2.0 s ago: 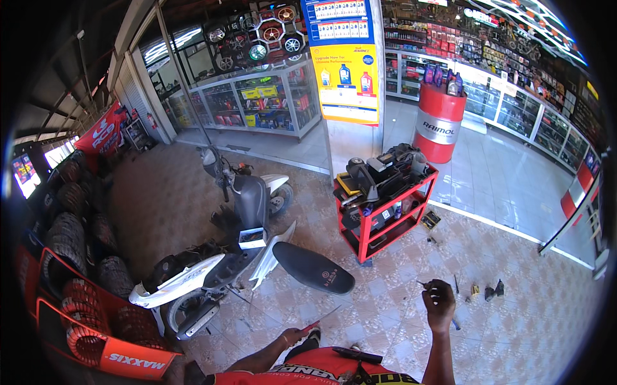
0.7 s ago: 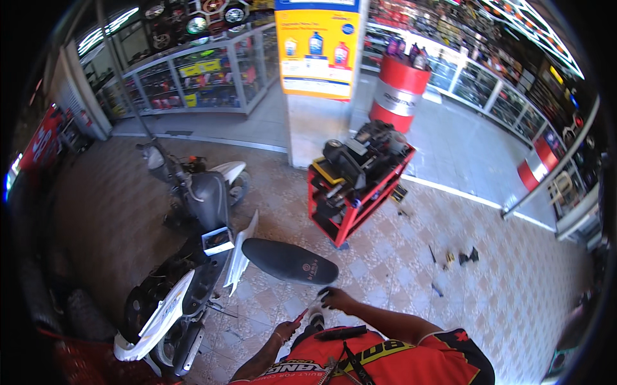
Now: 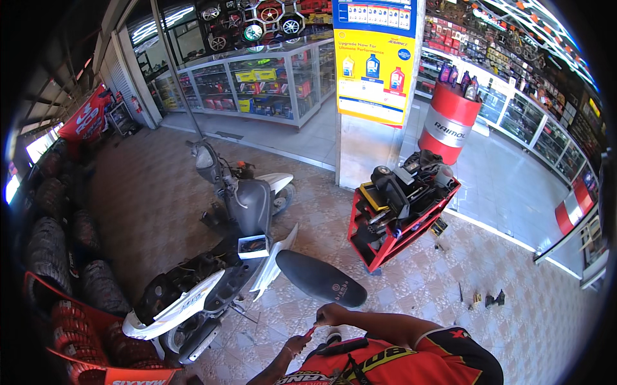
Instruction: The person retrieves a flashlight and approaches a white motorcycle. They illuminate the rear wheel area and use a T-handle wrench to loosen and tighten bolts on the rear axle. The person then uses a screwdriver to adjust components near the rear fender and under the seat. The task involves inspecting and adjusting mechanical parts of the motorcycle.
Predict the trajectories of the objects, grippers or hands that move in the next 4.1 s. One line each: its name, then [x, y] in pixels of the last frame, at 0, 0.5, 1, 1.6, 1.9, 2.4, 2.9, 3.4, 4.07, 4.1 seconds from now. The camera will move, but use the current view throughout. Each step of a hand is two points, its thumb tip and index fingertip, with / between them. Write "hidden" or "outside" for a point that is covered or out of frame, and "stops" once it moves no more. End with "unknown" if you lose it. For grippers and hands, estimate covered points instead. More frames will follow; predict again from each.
long red-handled screwdriver: [313, 329] [327, 315] [369, 290] hidden hidden hidden hidden hidden hidden hidden
left hand: [312, 337]/[306, 345] [326, 328]/[321, 332] [353, 316]/[345, 313] [339, 331]/[315, 327] [341, 339]/[312, 338] [345, 337]/[318, 339] [347, 334]/[319, 338] [350, 322]/[333, 324] [366, 318]/[361, 310] [365, 318]/[361, 309]
right hand: [316, 328]/[321, 322] [337, 313]/[332, 312] [378, 286]/[378, 284] [418, 216]/[415, 212] [413, 215]/[410, 214] [415, 215]/[416, 211] [393, 296]/[387, 290] [358, 307]/[351, 303] [363, 315]/[350, 310] [363, 314]/[350, 309]

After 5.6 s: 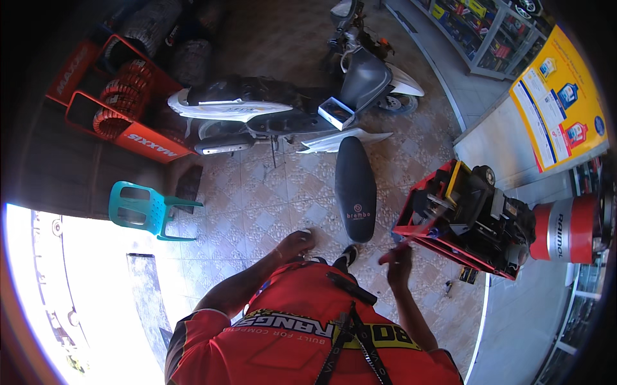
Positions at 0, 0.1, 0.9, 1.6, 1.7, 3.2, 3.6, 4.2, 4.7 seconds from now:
long red-handled screwdriver: [396, 251] [366, 215] [226, 190] [217, 198] [216, 200] [211, 192] [233, 212] [238, 219] [233, 213]
small metal screw: hidden hidden [245, 214] hidden hidden [235, 146] [267, 137] stops
left hand: [313, 243]/[314, 242] [310, 239]/[311, 238] [240, 205]/[246, 206] [224, 206]/[231, 204] [223, 206]/[230, 204] [216, 189]/[217, 188] [238, 211]/[239, 210] [243, 221]/[242, 216] [237, 212]/[237, 212]
right hand: [391, 252]/[396, 248] [356, 243]/[360, 237] [238, 212]/[246, 207] [230, 206]/[237, 202] [229, 208]/[234, 203] [234, 148]/[236, 147] [267, 136]/[269, 135] [265, 133]/[268, 132] [271, 132]/[271, 133]

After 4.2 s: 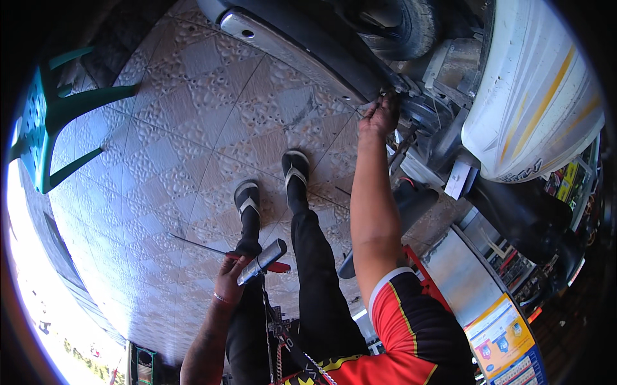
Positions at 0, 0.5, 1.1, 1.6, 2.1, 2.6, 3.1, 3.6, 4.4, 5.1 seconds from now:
long red-handled screwdriver: [231, 255] [229, 253] [232, 250] [234, 248] [235, 245] [237, 242] [242, 245] [240, 246] [240, 239] [244, 238]
left hand: [247, 270]/[245, 258] [240, 256]/[241, 256] [248, 259]/[248, 256] [249, 254]/[249, 251] [252, 250]/[253, 248] [254, 248]/[255, 245] [257, 251]/[259, 248] [258, 255]/[258, 250] [258, 251]/[259, 245] [267, 253]/[265, 247]
right hand: [387, 95]/[390, 93] [389, 92]/[387, 93] [391, 88]/[385, 89] [389, 86]/[385, 86] [380, 88]/[379, 87] [387, 86]/[382, 87] [392, 88]/[381, 94] [387, 82]/[381, 81] [384, 84]/[377, 80] [381, 87]/[378, 85]

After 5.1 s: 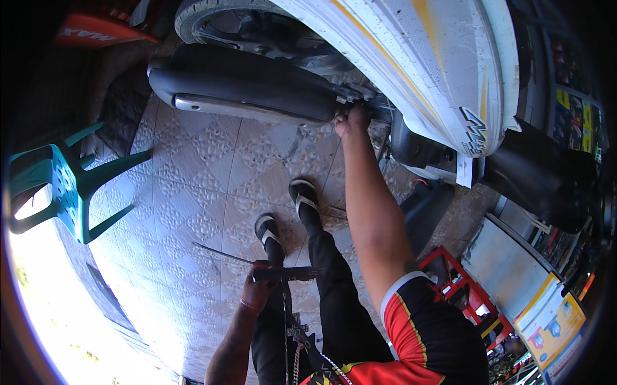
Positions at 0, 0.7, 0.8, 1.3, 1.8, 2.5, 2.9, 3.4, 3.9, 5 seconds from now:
long red-handled screwdriver: [254, 264] [302, 236] [344, 236] [365, 149] [364, 146] [349, 136] [350, 137] [350, 134] [352, 136] [336, 129]
left hand: [276, 275]/[273, 269] [319, 265]/[316, 246] [330, 258]/[319, 235] [270, 267]/[252, 244] [255, 279]/[238, 256] [248, 278]/[225, 258] [252, 278]/[245, 262] [250, 281]/[235, 263] [242, 279]/[244, 265] [245, 284]/[239, 267]
right hand: [352, 99]/[348, 98] [330, 282]/[324, 279] [350, 264]/[346, 262] [363, 171]/[363, 176] [362, 169]/[372, 155] [352, 137]/[345, 142] [356, 138]/[344, 140] [353, 138]/[346, 140] [351, 140]/[345, 141] [333, 124]/[321, 135]

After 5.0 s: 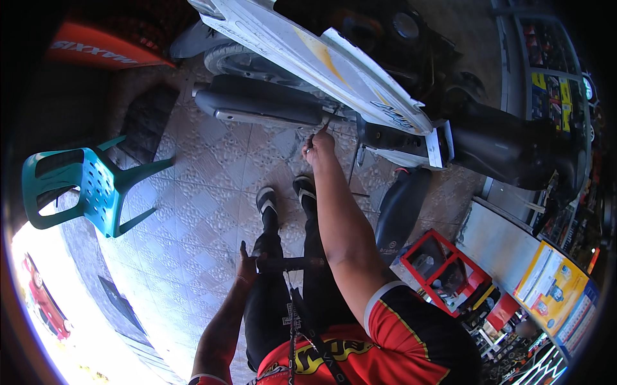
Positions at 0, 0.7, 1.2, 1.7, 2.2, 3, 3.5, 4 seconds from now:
long red-handled screwdriver: [323, 129] [319, 123] [320, 122] [321, 126] [321, 120] [289, 215] [252, 230] [313, 206]
left hand: [261, 257]/[256, 244] [263, 253]/[266, 249] [254, 253]/[261, 244] [256, 260]/[249, 242] [256, 252]/[259, 251] [255, 245]/[262, 243] [268, 255]/[268, 248] [323, 238]/[323, 224]
right hand: [320, 126]/[313, 134] [312, 120]/[310, 122] [319, 115]/[311, 123] [318, 128]/[308, 137] [322, 115]/[313, 123] [294, 229]/[288, 231] [399, 166]/[396, 168] [417, 105]/[415, 99]

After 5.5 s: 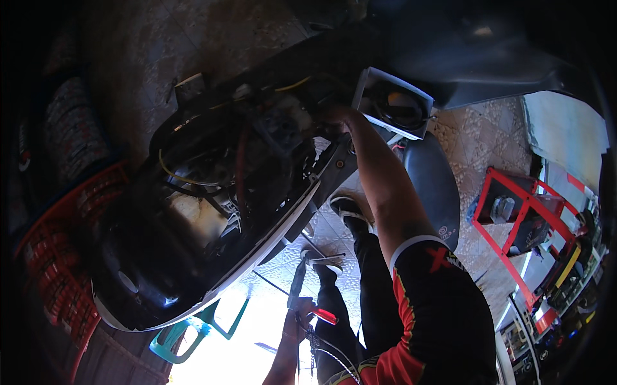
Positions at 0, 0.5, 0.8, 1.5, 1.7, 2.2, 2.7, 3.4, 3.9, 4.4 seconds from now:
long red-handled screwdriver: [294, 297] [295, 294] [296, 298] [411, 246] [399, 226] [397, 206] [405, 231] [369, 300] [394, 291] [365, 291]
left hand: [311, 309]/[309, 298] [311, 310]/[311, 298] [317, 309]/[317, 301] [331, 305]/[324, 289] [326, 302]/[319, 286] [323, 299]/[312, 290] [316, 310]/[306, 294] [287, 338]/[281, 329] [300, 349]/[300, 345] [276, 341]/[275, 335]
right hand: [309, 119]/[311, 120] [340, 116]/[340, 126] [328, 301]/[330, 294] [433, 269]/[432, 260] [415, 242]/[417, 234] [406, 238]/[412, 230] [412, 264]/[412, 262] [365, 313]/[372, 301] [374, 286]/[381, 275] [357, 302]/[366, 300]

